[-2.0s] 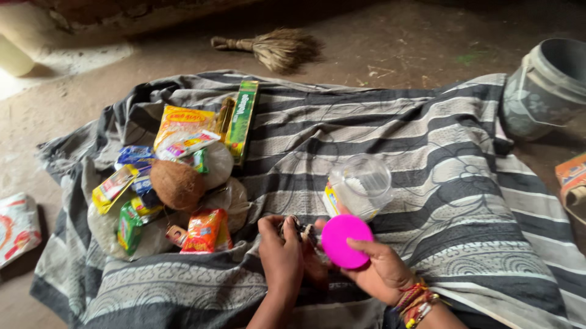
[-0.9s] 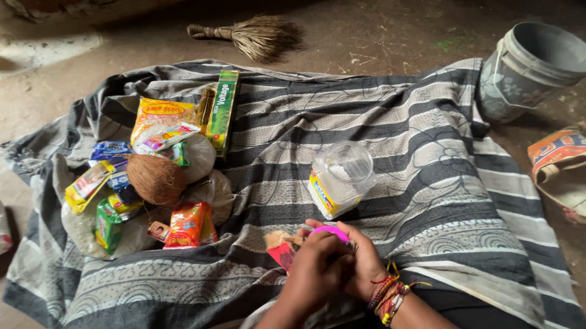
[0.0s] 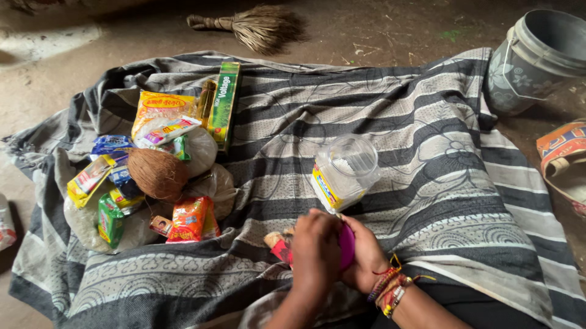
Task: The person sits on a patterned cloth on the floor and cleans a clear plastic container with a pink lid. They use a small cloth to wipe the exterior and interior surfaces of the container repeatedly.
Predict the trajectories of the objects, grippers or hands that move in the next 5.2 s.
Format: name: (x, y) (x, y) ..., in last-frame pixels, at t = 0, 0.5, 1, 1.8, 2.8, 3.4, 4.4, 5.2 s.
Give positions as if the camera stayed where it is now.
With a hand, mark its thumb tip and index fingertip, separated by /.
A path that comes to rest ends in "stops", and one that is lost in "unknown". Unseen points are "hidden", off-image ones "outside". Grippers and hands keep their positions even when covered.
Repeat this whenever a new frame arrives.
pink round lid: (344, 245) (333, 234) (343, 248) (336, 239) (341, 230) (351, 238) (344, 233) (373, 149)
clear plastic container with yellow label: (344, 175) (344, 175) (344, 175) (344, 175) (344, 175) (344, 175) (344, 175) (368, 183)
small patterned wiping cloth: (284, 245) (295, 249) (288, 249) (313, 239) (303, 244) (333, 222) (299, 235) (299, 235)
left hand: (336, 229)/(335, 224) (350, 262)/(350, 245) (333, 224)/(332, 223) (310, 217)/(307, 212) (356, 256)/(360, 238) (338, 233)/(339, 225) (335, 232)/(336, 193) (389, 171)/(370, 122)
right hand: (340, 216)/(311, 214) (344, 220)/(315, 219) (340, 217)/(313, 221) (350, 205)/(311, 209) (355, 213)/(324, 213) (363, 211)/(332, 211) (350, 207)/(328, 204) (352, 191)/(380, 146)

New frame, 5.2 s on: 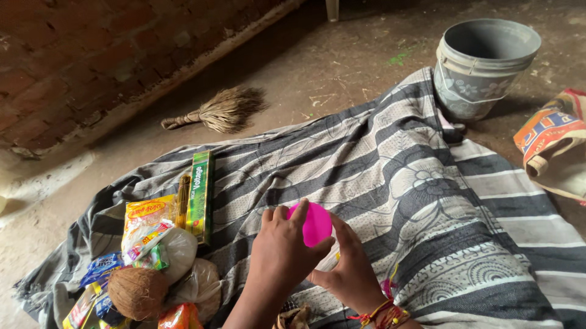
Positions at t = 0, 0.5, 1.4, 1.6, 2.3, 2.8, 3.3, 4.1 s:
pink round lid: (310, 224) (313, 226) (314, 230) (314, 238) (316, 231) (318, 238) (332, 243) (303, 265)
clear plastic container with yellow label: (324, 255) (325, 258) (321, 259) (323, 260) (332, 262) (332, 264) (316, 282) (276, 301)
small patterned wiping cloth: (291, 319) (291, 319) (291, 319) (291, 319) (291, 319) (291, 319) outside (294, 272)
left hand: (330, 244)/(302, 196) (335, 242)/(299, 202) (328, 254)/(313, 206) (318, 258)/(322, 219) (340, 237)/(311, 207) (333, 244)/(303, 205) outside/(300, 306) (293, 287)/(284, 256)
right hand: (306, 272)/(323, 214) (306, 276)/(320, 217) (306, 279)/(320, 217) (304, 281)/(320, 215) (307, 272)/(329, 222) (306, 283)/(334, 224) (319, 293)/(354, 228) (290, 278)/(292, 256)

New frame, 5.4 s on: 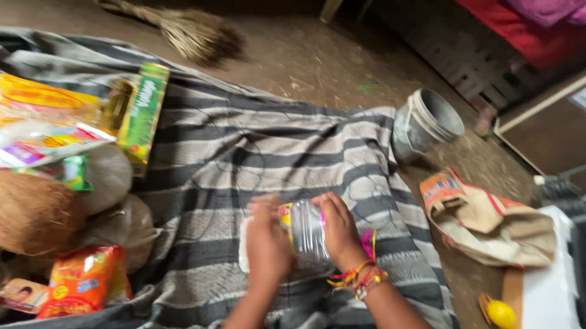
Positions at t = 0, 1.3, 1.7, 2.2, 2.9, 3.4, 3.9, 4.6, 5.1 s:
pink round lid: (323, 222) (312, 223) (300, 221) (322, 226) (309, 205) (304, 202) (294, 195) (298, 192) (293, 195)
clear plastic container with yellow label: (288, 238) (274, 237) (265, 244) (273, 238) (276, 234) (275, 234) (267, 231) (271, 235) (268, 238)
small patterned wiping cloth: (270, 228) (233, 229) (269, 218) (291, 218) (241, 228) (227, 228) (232, 250) (240, 280) (242, 289)
left hand: (274, 215)/(279, 202) (233, 241)/(234, 210) (274, 207)/(282, 191) (304, 245)/(298, 214) (245, 212)/(247, 196) (251, 229)/(233, 209) (259, 238)/(221, 223) (226, 217)/(213, 207) (220, 216)/(220, 213)
right hand: (327, 205)/(317, 203) (316, 201)/(302, 205) (304, 210)/(299, 206) (328, 208)/(315, 211) (292, 207)/(290, 205) (283, 207)/(285, 205) (272, 201)/(276, 197) (279, 196)/(281, 199) (271, 200)/(275, 201)

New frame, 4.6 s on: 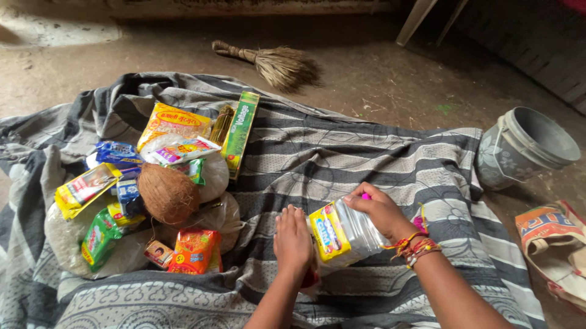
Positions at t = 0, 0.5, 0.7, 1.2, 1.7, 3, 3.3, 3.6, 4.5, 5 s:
pink round lid: (366, 198) (362, 200) (359, 200) (360, 201) hidden (351, 217) (347, 217) (347, 216) (363, 220) (369, 227)
clear plastic container with yellow label: (339, 235) (336, 236) (335, 234) (334, 235) (320, 238) (325, 236) (322, 237) (326, 237) (333, 238) (335, 237)
small patterned wiping cloth: (309, 270) (309, 278) (307, 288) (313, 278) hidden (309, 284) (338, 289) (329, 243) (306, 254) (306, 256)
left hand: (300, 213)/(289, 205) (295, 212)/(294, 211) (324, 224)/(303, 214) (295, 217)/(288, 208) (357, 225)/(344, 196) (293, 234)/(287, 214) (323, 229)/(323, 206) (320, 230)/(316, 203) (298, 226)/(294, 207) (298, 230)/(299, 206)
right hand: (348, 200)/(350, 204) (341, 202)/(345, 204) (340, 203)/(343, 204) (347, 201)/(346, 207) (353, 186)/(343, 194) (353, 189)/(341, 203) (349, 191)/(339, 202) (351, 188)/(339, 203) (365, 192)/(349, 205) (364, 200)/(354, 204)

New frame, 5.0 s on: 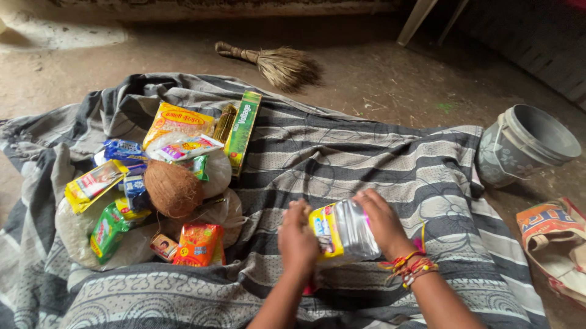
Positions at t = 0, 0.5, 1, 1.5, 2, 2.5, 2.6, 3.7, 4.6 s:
pink round lid: (368, 222) (365, 212) (379, 224) (367, 212) (358, 209) (349, 207) (351, 207) (349, 207) (339, 207)
clear plastic container with yellow label: (335, 232) (329, 235) (338, 230) (338, 221) (334, 217) (324, 220) (327, 220) (326, 224) (322, 215)
small patterned wiping cloth: (307, 251) (305, 266) (299, 225) (303, 251) (310, 215) (289, 217) (291, 217) (324, 209) (310, 247)
left hand: (299, 226)/(300, 203) (282, 224)/(283, 220) (295, 215)/(289, 204) (308, 201)/(303, 190) (311, 201)/(310, 189) (290, 209)/(286, 203) (293, 208)/(286, 200) (336, 195)/(332, 177) (312, 186)/(307, 180)
right hand: (362, 196)/(353, 200) (340, 222)/(373, 187) (358, 247)/(366, 186) (358, 188)/(347, 189) (339, 184)/(331, 184) (343, 180)/(332, 173) (344, 179)/(332, 172) (350, 175)/(337, 171) (338, 176)/(328, 170)

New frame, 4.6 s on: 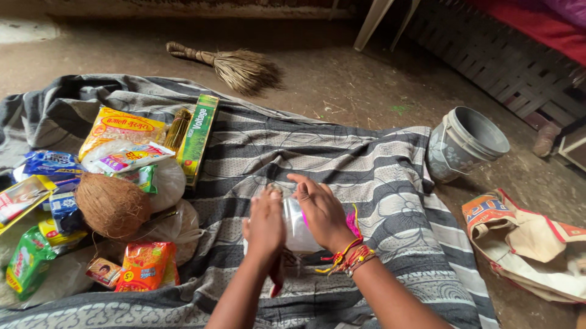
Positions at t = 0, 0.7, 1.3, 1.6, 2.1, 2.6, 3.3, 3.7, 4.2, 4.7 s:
pink round lid: (305, 218) (306, 220) (310, 212) (313, 208) (317, 201) (318, 202) (315, 202) (310, 201) (311, 201) (317, 197)
clear plastic container with yellow label: (287, 228) (288, 234) (287, 231) (289, 237) (293, 232) (298, 227) (295, 237) (287, 233) (293, 238) (290, 230)
small patterned wiping cloth: (276, 260) (286, 270) (283, 287) (286, 279) (275, 285) (277, 271) (293, 277) (267, 277) (289, 278) (264, 286)
left hand: (275, 196)/(270, 188) (283, 197)/(277, 185) (272, 218)/(264, 205) (284, 200)/(280, 185) (269, 216)/(258, 204) (278, 199)/(271, 188) (293, 198)/(285, 184) (250, 216)/(244, 210) (287, 198)/(284, 184) (253, 215)/(249, 210)
right hand: (302, 185)/(291, 178) (299, 186)/(289, 180) (290, 190)/(287, 186) (295, 191)/(292, 184) (302, 199)/(299, 187) (304, 196)/(300, 185) (303, 197)/(299, 184) (297, 201)/(295, 187) (298, 196)/(296, 181) (304, 198)/(301, 183)

